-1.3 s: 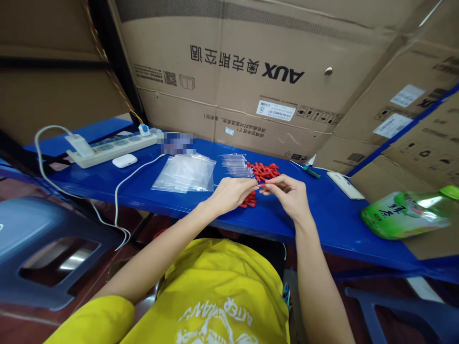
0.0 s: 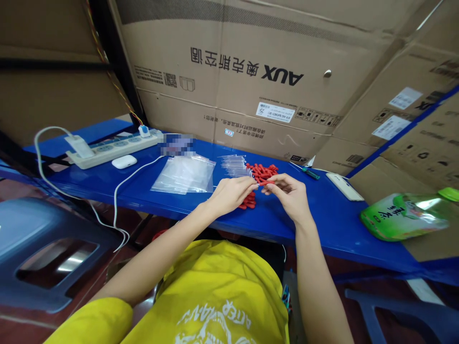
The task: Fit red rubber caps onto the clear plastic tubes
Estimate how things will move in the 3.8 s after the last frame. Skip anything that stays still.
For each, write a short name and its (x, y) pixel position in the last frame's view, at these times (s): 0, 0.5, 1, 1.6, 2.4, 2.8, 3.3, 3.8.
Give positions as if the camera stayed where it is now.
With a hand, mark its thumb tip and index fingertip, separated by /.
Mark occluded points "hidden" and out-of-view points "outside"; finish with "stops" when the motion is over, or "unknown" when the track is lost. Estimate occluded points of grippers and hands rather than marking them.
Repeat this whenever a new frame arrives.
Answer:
red rubber cap: (264, 183) (263, 189) (263, 190) (262, 190) (267, 181) (252, 180) (241, 183) (240, 188)
clear plastic tube: (255, 185) (257, 190) (256, 192) (257, 192) (252, 181) (235, 172) (222, 175) (220, 181)
left hand: (256, 186)/(255, 191) (257, 190)/(250, 196) (259, 193)/(252, 199) (258, 194)/(252, 199) (256, 183)/(256, 182) (223, 144)/(230, 168) (214, 155)/(212, 175) (213, 159)/(210, 178)
right hand: (267, 185)/(268, 182) (266, 190)/(266, 187) (266, 190)/(266, 188) (264, 193)/(265, 191) (271, 181)/(272, 176) (250, 186)/(254, 182) (245, 186)/(244, 193) (240, 191)/(240, 196)

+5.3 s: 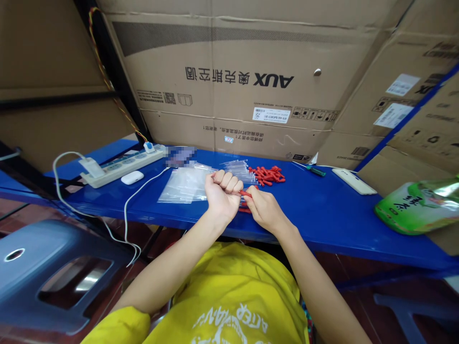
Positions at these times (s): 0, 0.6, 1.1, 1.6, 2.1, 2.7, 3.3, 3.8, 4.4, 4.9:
red rubber cap: (244, 193) (253, 188) hidden hidden hidden hidden hidden hidden hidden hidden
clear plastic tube: (225, 187) (237, 190) hidden hidden hidden hidden hidden hidden hidden hidden
left hand: (218, 171)/(215, 187) (217, 163)/(223, 167) (231, 169)/(232, 170) (241, 185)/(248, 186) (245, 185)/(246, 188) (245, 185)/(245, 187) (249, 186)/(246, 188) (249, 186)/(247, 189) (251, 181)/(254, 175) (247, 177)/(249, 180)
right hand: (244, 197)/(246, 204) (258, 182)/(257, 183) (253, 188)/(252, 187) (260, 182)/(259, 182) (257, 183)/(257, 181) (259, 186)/(258, 185) (258, 182)/(256, 181) (260, 184)/(260, 186) (256, 179)/(256, 178) (273, 183)/(268, 180)

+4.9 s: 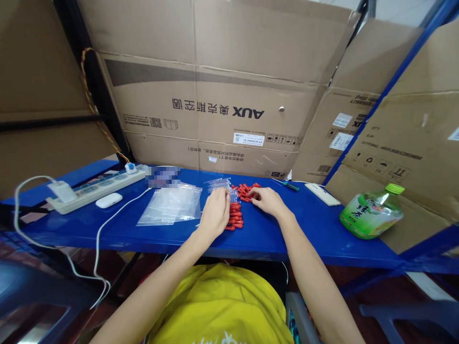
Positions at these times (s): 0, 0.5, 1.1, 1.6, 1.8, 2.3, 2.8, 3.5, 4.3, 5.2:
red rubber cap: (252, 195) (253, 194) (243, 198) (243, 199) (244, 198) (244, 199) (245, 200) (246, 201) stops
clear plastic tube: hidden (230, 195) (234, 198) (236, 199) (237, 199) (238, 201) (238, 202) (239, 203) stops
left hand: (229, 196)/(231, 199) (228, 197)/(231, 202) (236, 199)/(236, 207) (237, 200)/(237, 207) (237, 200)/(237, 208) (239, 203)/(236, 210) (239, 205)/(237, 211) (241, 205)/(240, 208) (240, 205)/(239, 210) (240, 207)/(239, 212)
right hand: (254, 200)/(250, 197) (254, 195)/(251, 193) (241, 203)/(242, 200) (245, 202)/(243, 201) (245, 202)/(243, 201) (246, 202)/(243, 200) (245, 203)/(243, 201) stops

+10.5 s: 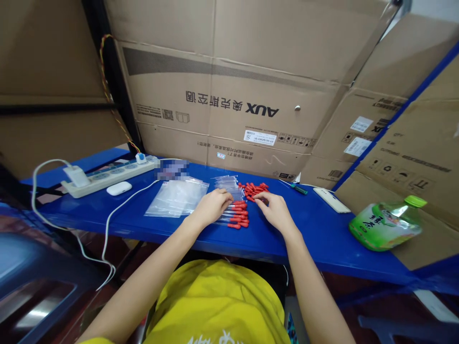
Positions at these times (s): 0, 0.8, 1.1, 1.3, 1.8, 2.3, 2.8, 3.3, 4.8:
left hand: (230, 200)/(232, 203) (230, 194)/(234, 195) (231, 195)/(235, 194) (231, 194)/(235, 194) (231, 193)/(234, 194) (232, 194)/(235, 195) (232, 194)/(237, 192) (236, 195)/(237, 195) (235, 193)/(233, 198)
right hand: (256, 198)/(252, 199) (251, 201)/(248, 199) (252, 197)/(250, 195) (250, 202)/(247, 198) (252, 193)/(251, 195) (250, 201)/(250, 199) (248, 195)/(247, 195) (240, 197)/(237, 196) (243, 195)/(241, 193)

